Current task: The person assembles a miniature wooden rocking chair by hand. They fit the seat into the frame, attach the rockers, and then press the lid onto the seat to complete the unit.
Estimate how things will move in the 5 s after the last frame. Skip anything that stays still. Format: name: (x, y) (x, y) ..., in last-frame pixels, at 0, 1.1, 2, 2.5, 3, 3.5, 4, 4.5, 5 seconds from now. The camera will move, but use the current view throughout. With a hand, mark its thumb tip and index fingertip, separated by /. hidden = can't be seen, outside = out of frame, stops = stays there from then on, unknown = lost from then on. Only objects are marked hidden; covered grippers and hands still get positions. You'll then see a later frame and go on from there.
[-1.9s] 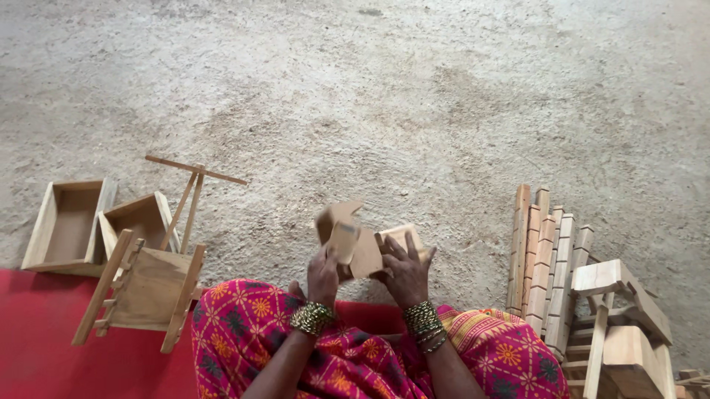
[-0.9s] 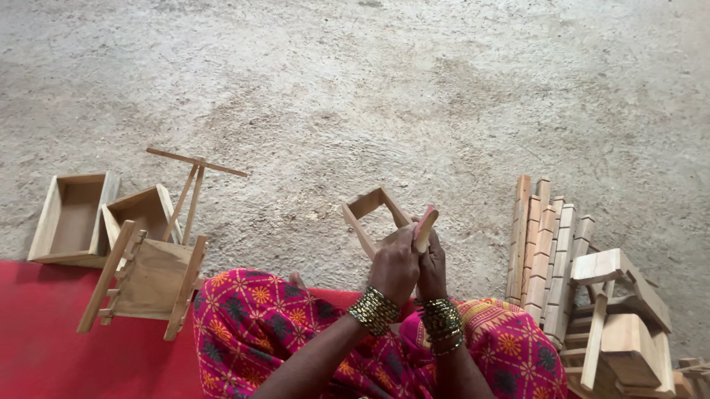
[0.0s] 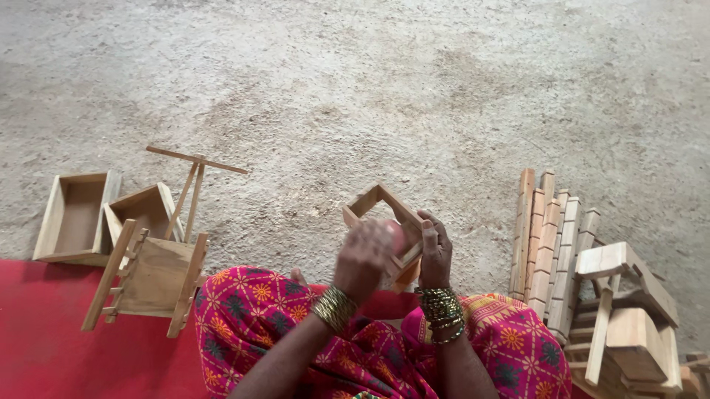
wooden toy body with hollow cab: (390, 222) (397, 220) (391, 221) (376, 222) (375, 221) (374, 224) (376, 232) (383, 218) (384, 218)
small reddish sandpaper piece: (393, 236) (411, 235) (391, 200) (394, 232) (389, 234) (382, 236) (374, 249) (391, 238) (404, 237)
left hand: (387, 243)/(385, 225) (398, 249)/(401, 234) (372, 217)/(381, 199) (384, 254)/(386, 234) (379, 257)/(383, 236) (369, 262)/(375, 245) (360, 257)/(354, 261) (366, 258)/(347, 240) (377, 210)/(372, 211)
right hand: (430, 225)/(420, 214) (444, 225)/(436, 209) (397, 233)/(395, 226) (386, 246)/(381, 239) (391, 244)/(399, 223) (380, 249)/(381, 242) (376, 248)/(380, 244) (386, 239)/(384, 239) (395, 246)/(394, 227)

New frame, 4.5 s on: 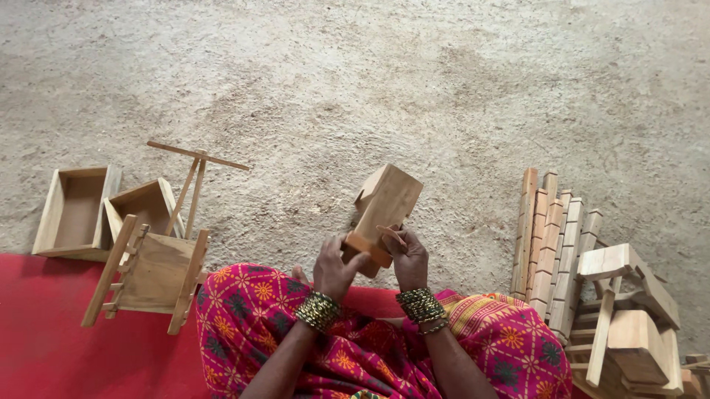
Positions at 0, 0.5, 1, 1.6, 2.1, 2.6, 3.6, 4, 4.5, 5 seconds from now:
wooden toy body with hollow cab: (384, 216) (385, 216) (379, 208) (375, 202) (380, 202) (382, 203) (402, 212) (414, 216) (412, 210) (409, 208)
small reddish sandpaper piece: (392, 236) (405, 235) (411, 227) (401, 212) (404, 211) (410, 213) (429, 207) (437, 214) (434, 209) (421, 210)
left hand: (367, 255)/(348, 238) (378, 208)/(373, 209) (374, 177)/(371, 188) (368, 164)/(366, 172) (376, 160)/(373, 170) (381, 162)/(376, 177) (431, 178)/(418, 194) (424, 181)/(412, 200) (423, 173)/(412, 193) (419, 168)/(418, 189)
right hand: (387, 237)/(385, 237) (396, 244)/(395, 225) (414, 231)/(411, 221) (406, 211)/(402, 202) (406, 215)/(404, 199) (411, 216)/(411, 203) (429, 219)/(429, 196) (436, 226)/(441, 205) (439, 221)/(443, 203) (434, 220)/(433, 206)

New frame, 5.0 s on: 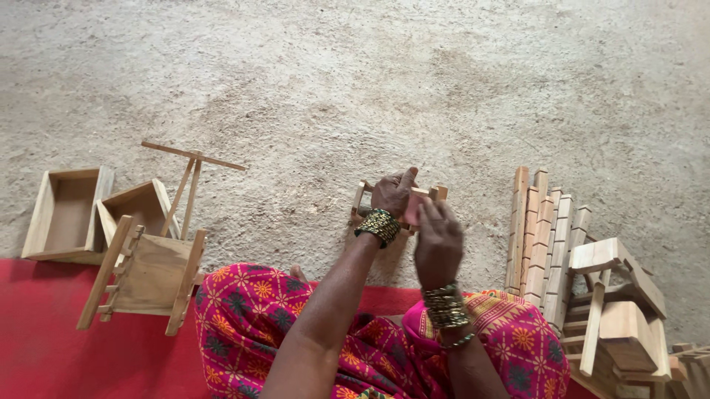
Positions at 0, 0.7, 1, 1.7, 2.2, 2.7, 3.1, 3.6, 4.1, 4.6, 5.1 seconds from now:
wooden toy body with hollow cab: (404, 207) (401, 212) (402, 212) (395, 218) (384, 217) (385, 219) (386, 213) (390, 216) (389, 226) (374, 206) (367, 231)
small reddish sandpaper piece: (416, 208) (410, 198) (417, 198) (418, 196) (382, 210) (374, 214) (424, 203) (420, 209) (420, 213) (414, 215) (424, 206)
left hand: (413, 168)/(413, 189) (390, 163)/(411, 188) (410, 172)/(412, 187) (417, 226)/(398, 197) (402, 224)/(385, 202) (396, 230)/(385, 204) (402, 225)/(382, 199) (416, 222)/(392, 201) (399, 246)/(383, 202) (368, 196)/(356, 177) (326, 211)/(323, 221)
right hand: (429, 218)/(428, 205) (418, 210)/(417, 197) (429, 207)/(423, 192) (428, 204)/(423, 190) (392, 216)/(386, 208) (389, 215)/(384, 207) (427, 207)/(416, 198) (423, 209)/(419, 196) (423, 212)/(414, 203) (424, 218)/(417, 208) (430, 209)/(427, 203)

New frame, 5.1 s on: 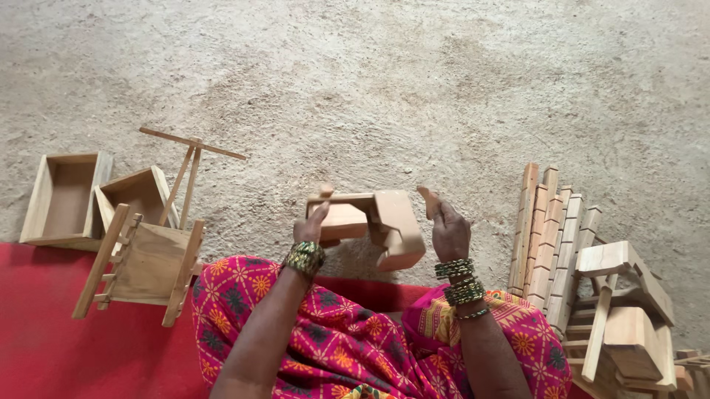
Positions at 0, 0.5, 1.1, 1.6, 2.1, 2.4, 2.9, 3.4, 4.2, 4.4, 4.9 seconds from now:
wooden toy body with hollow cab: (369, 224) (362, 225) (358, 224) (357, 217) (372, 226) (375, 229) (369, 228) (373, 223) (381, 196) (392, 208) (392, 222)
small reddish sandpaper piece: (428, 201) (399, 215) (387, 222) (400, 213) (404, 198) (417, 197) (400, 209) (421, 206) (421, 195) (438, 190) (416, 202)
left hand: (328, 202)/(325, 212) (327, 207)/(310, 213) (373, 270)/(369, 259) (372, 234)/(372, 223) (392, 198)/(391, 203) (387, 202)/(386, 206) (329, 189)/(327, 197) (343, 192)/(320, 181) (389, 217)/(378, 197) (408, 243)/(406, 234) (401, 260)/(386, 228)
right hand: (435, 203)/(432, 197) (399, 235)/(405, 221) (398, 232)/(393, 220) (409, 215)/(405, 207) (413, 209)/(405, 195) (422, 207)/(420, 196) (394, 224)/(400, 202) (432, 209)/(423, 204) (430, 204)/(426, 190) (441, 203)/(434, 190) (423, 213)/(412, 197)

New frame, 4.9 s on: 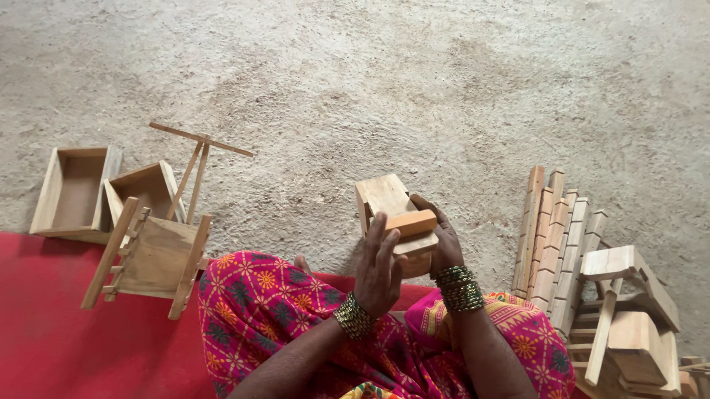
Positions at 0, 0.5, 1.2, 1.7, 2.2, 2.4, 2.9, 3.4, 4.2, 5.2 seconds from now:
wooden toy body with hollow cab: (396, 222) (395, 229) (378, 202) (381, 223) (382, 223) (383, 214) (376, 223) (379, 224) (378, 224) (382, 208)
small reddish sandpaper piece: (420, 203) (424, 209) (449, 204) (429, 211) (408, 210) (424, 210) (421, 212) (430, 200) (379, 253) (431, 208)
left hand: (405, 260)/(391, 227) (398, 238)/(393, 233) (383, 227)/(368, 195) (375, 228)/(375, 218) (345, 178)/(353, 197) (364, 181)/(372, 183) (366, 207)/(376, 207) (371, 234)/(361, 227) (361, 225)/(387, 186) (364, 233)/(351, 206)
right hand: (428, 213)/(416, 198) (423, 226)/(416, 204) (455, 211)/(453, 200) (436, 215)/(435, 205) (416, 217)/(413, 203) (433, 214)/(424, 203) (424, 218)/(418, 205) (439, 208)/(435, 194) (371, 262)/(380, 246) (433, 220)/(431, 203)

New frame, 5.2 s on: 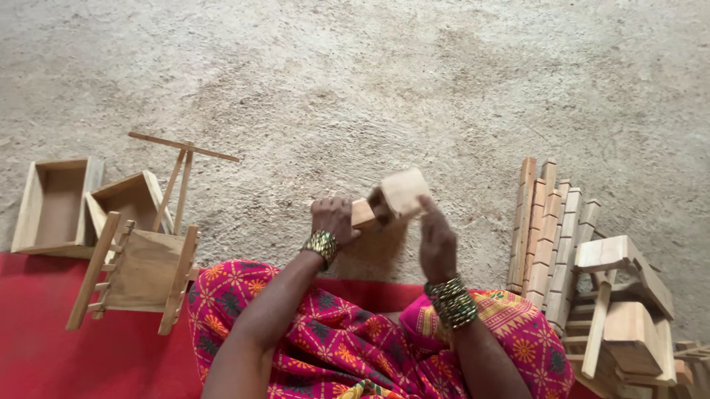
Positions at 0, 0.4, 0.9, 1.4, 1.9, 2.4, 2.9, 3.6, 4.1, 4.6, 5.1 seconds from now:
wooden toy body with hollow cab: (376, 205) (374, 210) (375, 218) (377, 223) (376, 223) (376, 229) (375, 229) (376, 225) stops
left hand: (358, 231)/(344, 204) (384, 248)/(358, 255) (390, 271)/(365, 247) (394, 274)/(363, 259) (392, 272)/(361, 255) stops
right hand: (427, 217)/(424, 199) (426, 212)/(425, 196) (384, 184)/(390, 165) (360, 181)/(374, 154) (355, 197)/(375, 164) (352, 202)/(374, 169) (348, 204)/(372, 166) (348, 200)/(370, 164) (349, 200)/(371, 164) (350, 203)/(371, 166) (350, 195)/(373, 159)

